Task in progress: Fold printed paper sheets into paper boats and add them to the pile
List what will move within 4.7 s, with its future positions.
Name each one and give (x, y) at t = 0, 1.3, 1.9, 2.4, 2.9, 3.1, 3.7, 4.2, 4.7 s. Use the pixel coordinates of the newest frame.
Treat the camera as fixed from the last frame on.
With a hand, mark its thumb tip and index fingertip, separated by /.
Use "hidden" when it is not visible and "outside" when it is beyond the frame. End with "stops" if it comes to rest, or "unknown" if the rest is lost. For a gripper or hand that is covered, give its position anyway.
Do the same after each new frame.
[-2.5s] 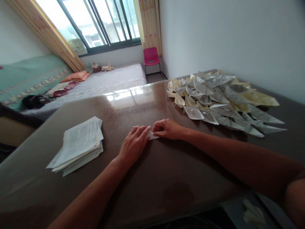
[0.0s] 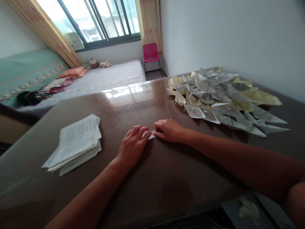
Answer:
folded printed white paper: (149, 135) (145, 136) (145, 138) (147, 132) (151, 140) (152, 141) (153, 142) stops
left hand: (148, 139)/(152, 134) (147, 134)/(146, 135) (147, 133)/(145, 133) (150, 139)/(152, 137) (140, 145)/(146, 150) (140, 147)/(146, 151) (155, 140)/(153, 135) (150, 138)/(151, 130) (150, 137)/(151, 130)
right hand: (154, 134)/(157, 133) (157, 131)/(154, 132) (154, 135)/(155, 137) (153, 137)/(159, 145) (158, 121)/(156, 122) (155, 121)/(153, 128) (158, 128)/(156, 130) (160, 130)/(156, 127) (160, 132)/(153, 134)

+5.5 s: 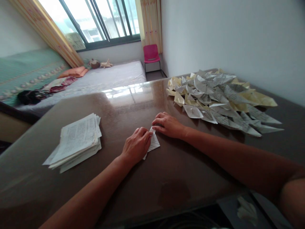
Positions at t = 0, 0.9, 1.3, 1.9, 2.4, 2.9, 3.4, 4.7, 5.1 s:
folded printed white paper: (153, 141) (150, 146) (152, 147) (151, 146) (152, 146) (156, 147) (153, 136) (156, 134) (154, 129)
left hand: (151, 138)/(152, 135) (149, 131)/(147, 135) (149, 131)/(147, 134) (150, 131)/(147, 134) (150, 132)/(148, 133) (149, 131)/(146, 135) (150, 132)/(149, 133) (145, 131)/(146, 126) (148, 136)/(150, 133)
right hand: (153, 128)/(153, 126) (152, 127)/(153, 127) (151, 131)/(150, 129) (152, 131)/(152, 130) (151, 132)/(150, 134) (151, 134)/(153, 138) (152, 125)/(153, 129) (156, 126)/(154, 118) (157, 122)/(156, 124)

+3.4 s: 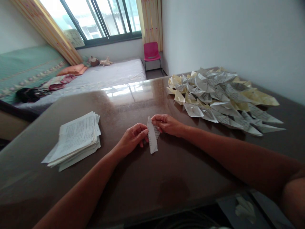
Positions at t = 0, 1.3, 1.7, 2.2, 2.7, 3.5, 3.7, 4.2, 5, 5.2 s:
folded printed white paper: (152, 135) (156, 133) (153, 128) (153, 129) (154, 130) (147, 122) (147, 122) (146, 124) (144, 119) (142, 123)
left hand: (150, 131)/(149, 132) (144, 130)/(145, 124) (148, 135)/(150, 132) (145, 127)/(146, 127) (147, 131)/(146, 137) (140, 125)/(139, 131) (140, 126)/(139, 132) (139, 126)/(137, 134) (140, 128)/(139, 117) (140, 128)/(138, 113)
right hand: (151, 123)/(153, 127) (155, 125)/(154, 117) (157, 121)/(156, 123) (150, 126)/(156, 129) (150, 124)/(158, 130) (158, 117)/(158, 131) (157, 124)/(156, 131) (155, 126)/(163, 133) (153, 120)/(160, 130) (151, 123)/(159, 134)

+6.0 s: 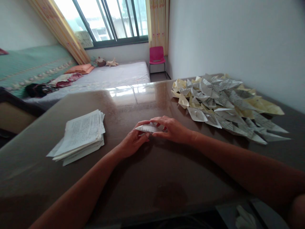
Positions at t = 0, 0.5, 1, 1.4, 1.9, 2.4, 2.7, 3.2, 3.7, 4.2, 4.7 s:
folded printed white paper: (149, 128) (149, 130) (152, 134) stops
left hand: (150, 135)/(153, 125) (149, 133)/(150, 120) (145, 136)/(146, 131) (147, 139)/(150, 138) (146, 140)/(144, 143) (145, 142)/(150, 138) (147, 141)/(149, 135) (145, 139)/(147, 138) (145, 133)/(144, 136) (146, 132)/(141, 135) (142, 137)/(148, 136)
right hand: (153, 136)/(149, 123) (153, 134)/(150, 127) (159, 131)/(154, 128) (162, 132)/(157, 134) (163, 132)/(160, 132) (163, 131)/(160, 133) (163, 136)/(157, 133) (158, 138)/(154, 135) (156, 130)/(158, 131) (154, 130)/(160, 130) (158, 134)/(154, 133)

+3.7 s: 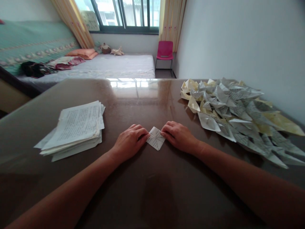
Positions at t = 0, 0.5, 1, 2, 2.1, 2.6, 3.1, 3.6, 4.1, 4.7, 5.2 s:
folded printed white paper: (156, 138) (156, 138) (155, 139) (154, 147) (154, 146) (157, 128) (156, 135) stops
left hand: (149, 136)/(148, 138) (150, 134)/(144, 136) (147, 140)/(152, 138) (153, 141)/(152, 136) (153, 139)/(152, 140) (151, 136)/(149, 126) (152, 144)/(152, 144) (150, 134)/(151, 130) (151, 135)/(151, 134) (143, 145)/(151, 136) (143, 146)/(147, 139)
right hand: (162, 134)/(163, 135) (159, 133)/(166, 134) (164, 139)/(159, 136) (157, 141)/(157, 139) (158, 137)/(158, 133) (162, 133)/(162, 133) (164, 141)/(160, 141) (163, 134)/(160, 129) (162, 134)/(160, 134) (168, 143)/(164, 140) (170, 145)/(168, 148)

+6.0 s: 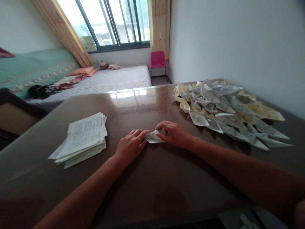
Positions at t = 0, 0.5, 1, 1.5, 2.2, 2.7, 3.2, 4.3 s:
folded printed white paper: (154, 137) (154, 135) (152, 135) (153, 141) (153, 138) (154, 140) (154, 140) (155, 143)
left hand: (146, 140)/(150, 132) (147, 136)/(149, 130) (149, 133)/(149, 129) (150, 135)/(151, 129) (150, 139)/(152, 124) (149, 141)/(148, 139) (149, 144)/(150, 144) (150, 148)/(155, 139)
right hand: (158, 135)/(158, 132) (158, 133)/(158, 136) (161, 125)/(159, 124) (153, 140)/(151, 138) (155, 140)/(154, 133) (158, 139)/(157, 136) (162, 143)/(156, 143) (161, 144)/(154, 138)

